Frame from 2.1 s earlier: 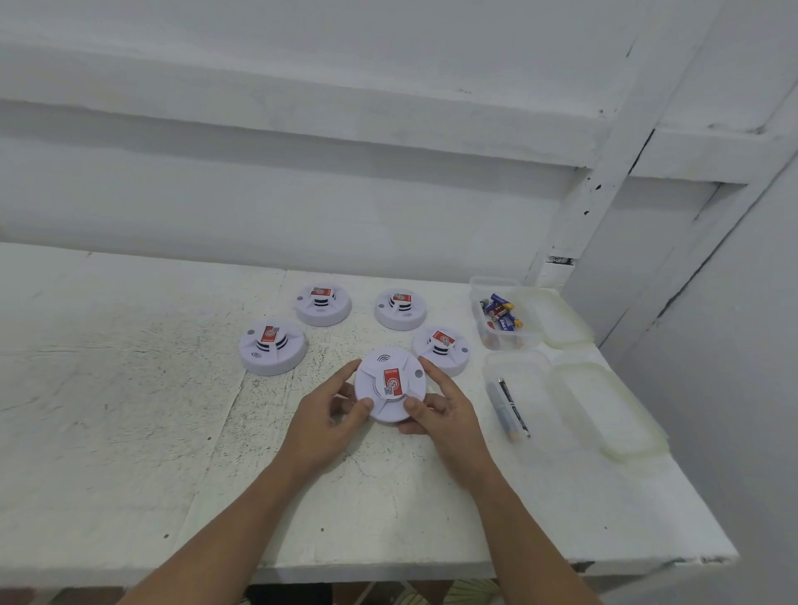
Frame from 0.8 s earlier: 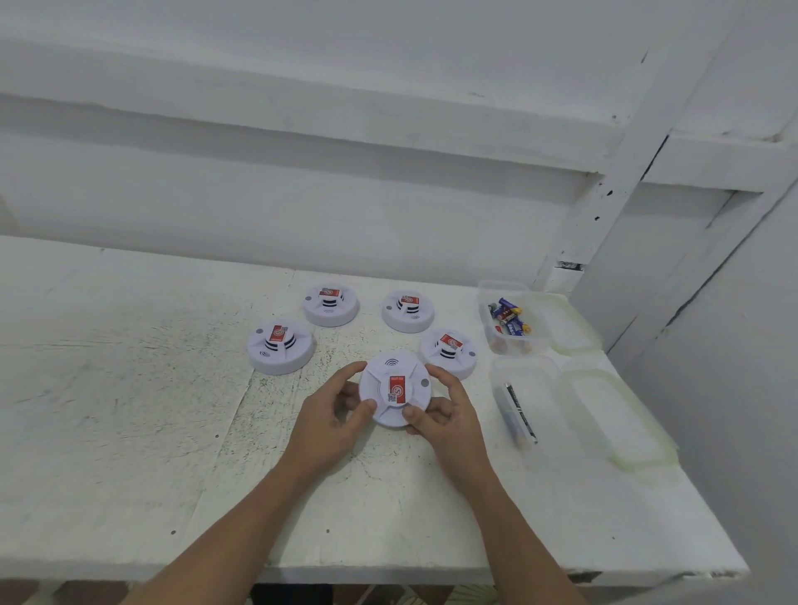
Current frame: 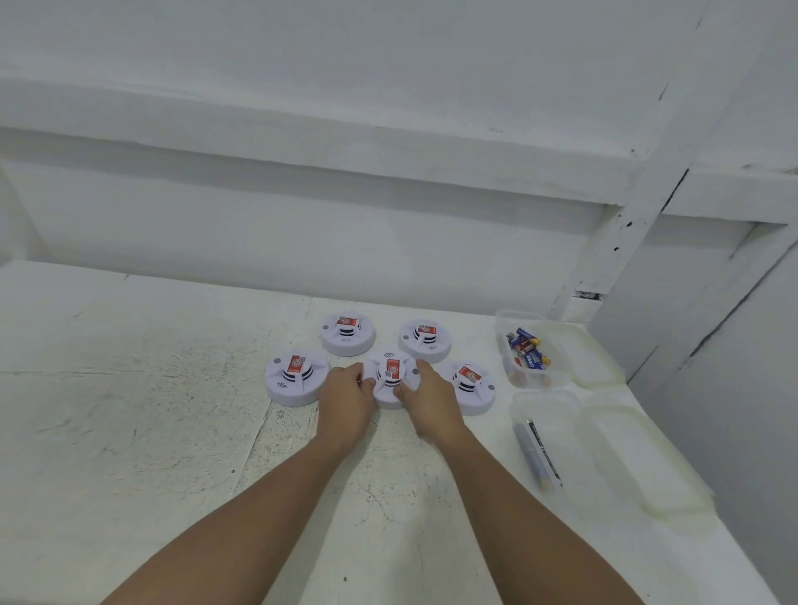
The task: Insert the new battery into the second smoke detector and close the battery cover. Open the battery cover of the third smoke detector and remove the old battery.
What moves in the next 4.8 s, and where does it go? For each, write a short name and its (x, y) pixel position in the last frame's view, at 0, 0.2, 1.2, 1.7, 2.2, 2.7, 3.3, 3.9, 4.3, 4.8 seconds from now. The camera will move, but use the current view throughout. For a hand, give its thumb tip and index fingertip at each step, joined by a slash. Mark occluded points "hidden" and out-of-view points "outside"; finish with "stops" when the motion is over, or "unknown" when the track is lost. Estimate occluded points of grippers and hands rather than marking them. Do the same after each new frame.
white round smoke detector: (297, 377) (297, 377) (298, 376) (328, 401) (420, 453) (416, 466) (418, 471) stops
white plastic battery cover: hidden hidden hidden hidden (436, 470) (434, 484) (434, 479) (436, 478) (437, 488) (470, 455)
left hand: (366, 380)/(365, 394) (367, 377)/(363, 388) (280, 385)/(273, 384) (301, 400)/(293, 387) (405, 465)/(389, 429) (425, 520)/(414, 434) (438, 529)/(426, 445) (433, 525)/(420, 430) (434, 522)/(419, 438) (435, 519)/(416, 445)
right hand: (397, 384)/(407, 367) (403, 384)/(411, 369) (314, 391)/(316, 378) (362, 379)/(365, 387) (450, 454)/(446, 435) (429, 476)/(418, 461) (424, 478)/(418, 451) (427, 482)/(415, 459) (425, 490)/(425, 471) (447, 438)/(461, 417)

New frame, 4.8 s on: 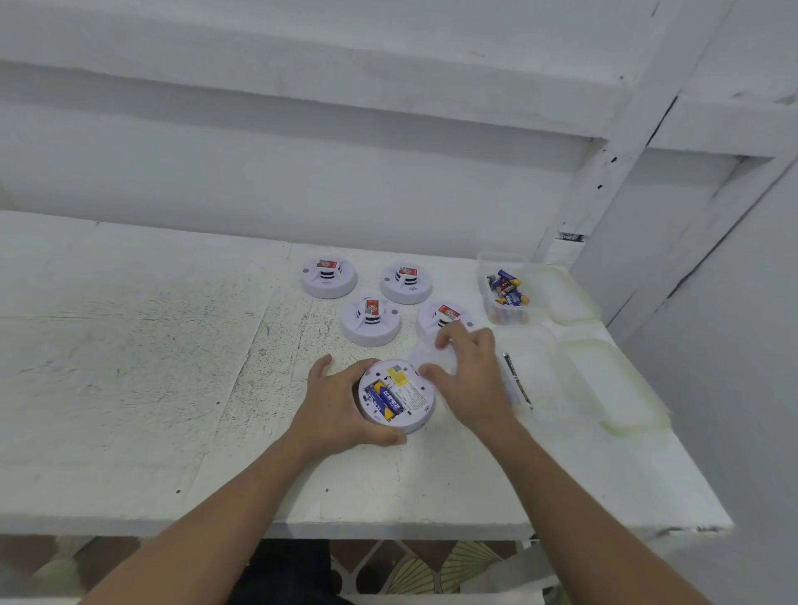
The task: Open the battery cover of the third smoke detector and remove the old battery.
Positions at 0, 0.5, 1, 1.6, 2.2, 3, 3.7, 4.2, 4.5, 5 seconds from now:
white plastic battery cover: (431, 359) (447, 388) (452, 408) stops
blue and yellow AA battery: (390, 398) (390, 398) (390, 398) (383, 395) (405, 350) (514, 362) stops
right hand: (423, 366)/(437, 346) (460, 428)/(453, 417) (396, 365)/(389, 368) (375, 368)/(382, 376) (401, 343)/(404, 335) (524, 357)/(532, 352) (540, 320)/(538, 327) (398, 394)/(386, 391) (401, 394)/(407, 406) (410, 406)/(394, 406)

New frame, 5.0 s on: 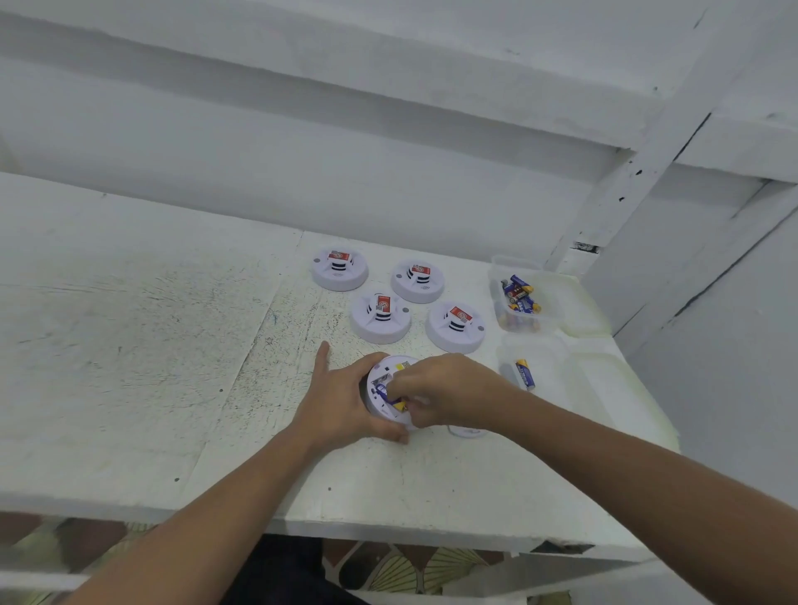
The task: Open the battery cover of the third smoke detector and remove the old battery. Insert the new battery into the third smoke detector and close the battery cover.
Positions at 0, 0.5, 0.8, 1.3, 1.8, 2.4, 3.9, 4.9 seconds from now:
white round smoke detector: (399, 392) (397, 393) (400, 392) (406, 391) (407, 392) (407, 392) (403, 375) (393, 372)
blue and yellow AA battery: (390, 395) (384, 391) (398, 385) (550, 373) (535, 399) stops
blue and yellow AA battery: hidden hidden hidden hidden hidden hidden (516, 276) (390, 388)
left hand: (418, 436)/(403, 360) (418, 440)/(404, 366) (419, 439)/(402, 362) (420, 439)/(403, 364) (420, 436)/(402, 363) (420, 436)/(396, 353) (420, 416)/(394, 344) (401, 403)/(395, 349)
right hand: (419, 409)/(403, 407) (403, 395)/(394, 393) (407, 386)/(398, 376) (562, 371)/(550, 362) (557, 397)/(544, 389) (574, 361)/(563, 359) (528, 270)/(524, 261) (392, 399)/(391, 379)

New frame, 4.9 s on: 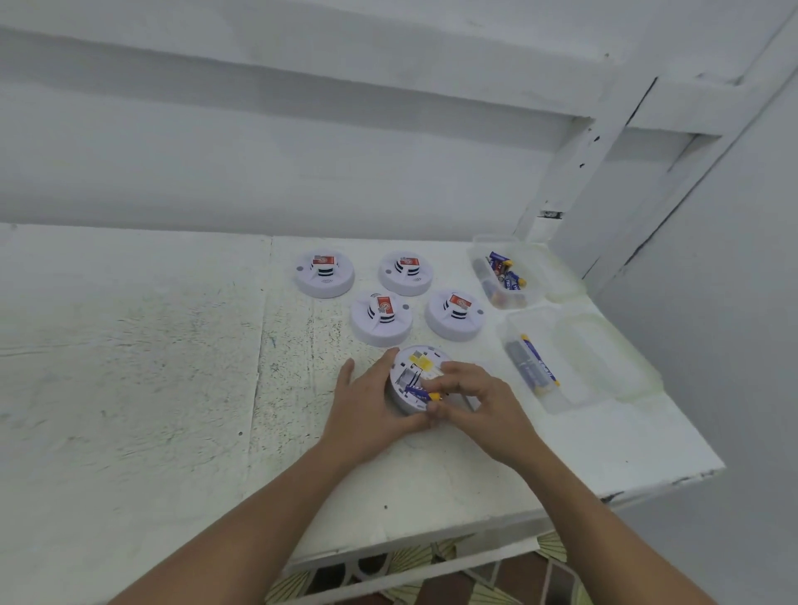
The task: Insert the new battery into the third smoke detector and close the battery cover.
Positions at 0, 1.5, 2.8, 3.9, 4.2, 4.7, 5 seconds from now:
white round smoke detector: (421, 378) (431, 372) stops
blue and yellow AA battery: hidden hidden hidden hidden (515, 246) (472, 330) (453, 330)
left hand: (441, 408)/(415, 352) (442, 405)/(422, 338) (441, 402)/(422, 336) (442, 401)/(421, 338) stops
right hand: (427, 405)/(422, 385) (438, 392)/(427, 393) (497, 244)/(491, 252) (512, 270)/(513, 266) (511, 243)/(503, 234) (460, 342)/(456, 328) (443, 336)/(443, 316)

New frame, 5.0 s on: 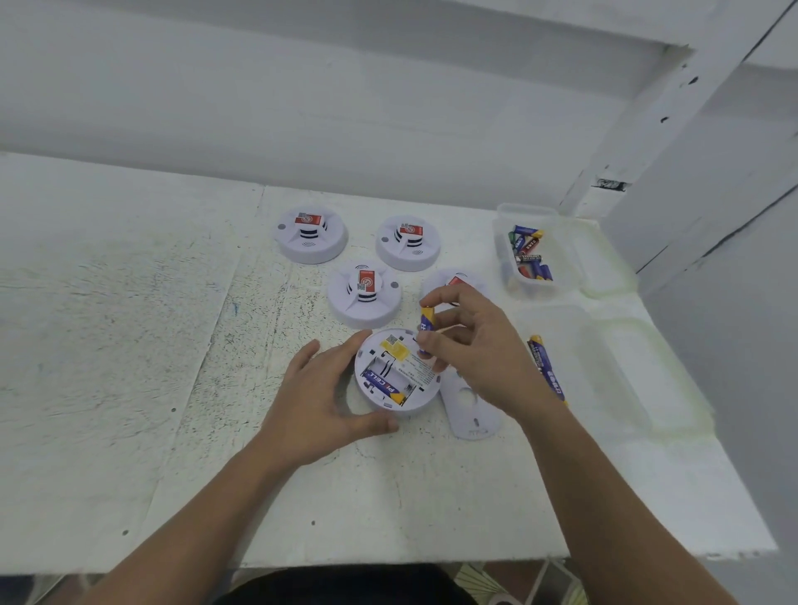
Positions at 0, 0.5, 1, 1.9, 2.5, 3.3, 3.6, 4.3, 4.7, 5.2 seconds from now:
white round smoke detector: (398, 371) (395, 370) (394, 370) (393, 370) (391, 368) (395, 369) (397, 369) (399, 374) (396, 385) (395, 388)
white plastic battery cover: (470, 407) (470, 407) (470, 407) (470, 407) (470, 407) (470, 407) (455, 388) (457, 359) (407, 355) (396, 388)
blue and yellow AA battery: (426, 328) (391, 353) (390, 370) (391, 378) (392, 378) (393, 380) (393, 380) (393, 380) (393, 380) hidden
left hand: (409, 421)/(385, 327) (424, 422)/(378, 317) (421, 411)/(380, 326) (419, 407)/(373, 328) (420, 405)/(375, 330) (420, 411)/(380, 332) (422, 413)/(380, 330) (422, 422)/(379, 328) (415, 436)/(388, 342) (407, 450)/(390, 340)
right hand: (417, 333)/(420, 307) (382, 362)/(387, 339) (379, 375)/(374, 355) (372, 361)/(375, 358) (372, 365)/(375, 323) (413, 334)/(416, 317) (463, 381)/(461, 394) (452, 377)/(454, 370) (427, 380)/(418, 365) (427, 395)/(408, 392)

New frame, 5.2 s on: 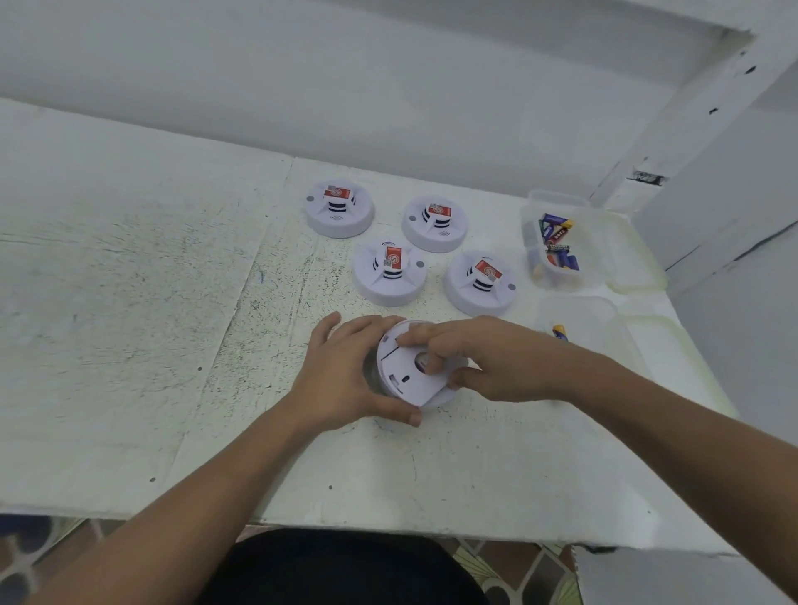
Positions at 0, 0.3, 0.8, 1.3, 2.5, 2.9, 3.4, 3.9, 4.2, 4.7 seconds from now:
white round smoke detector: (419, 364) (419, 364) (417, 365) (417, 363) (420, 361) (422, 346) (419, 323) (414, 331) stops
white plastic battery cover: (421, 363) (420, 361) (417, 360) (418, 357) (422, 353) (427, 330) hidden hidden hidden hidden
left hand: (428, 425)/(415, 318) (424, 426)/(418, 320) (420, 421)/(415, 319) (420, 421)/(414, 319) (426, 413)/(417, 320) (417, 342)/(412, 320) (383, 325)/(387, 322) (381, 325)/(374, 338) stops
right hand: (449, 374)/(430, 370) (453, 373)/(404, 350) (461, 362)/(397, 357) (428, 380)/(394, 365) (427, 384)/(421, 343) (434, 385)/(432, 327) (446, 330)/(432, 307) (442, 334)/(427, 312) stops

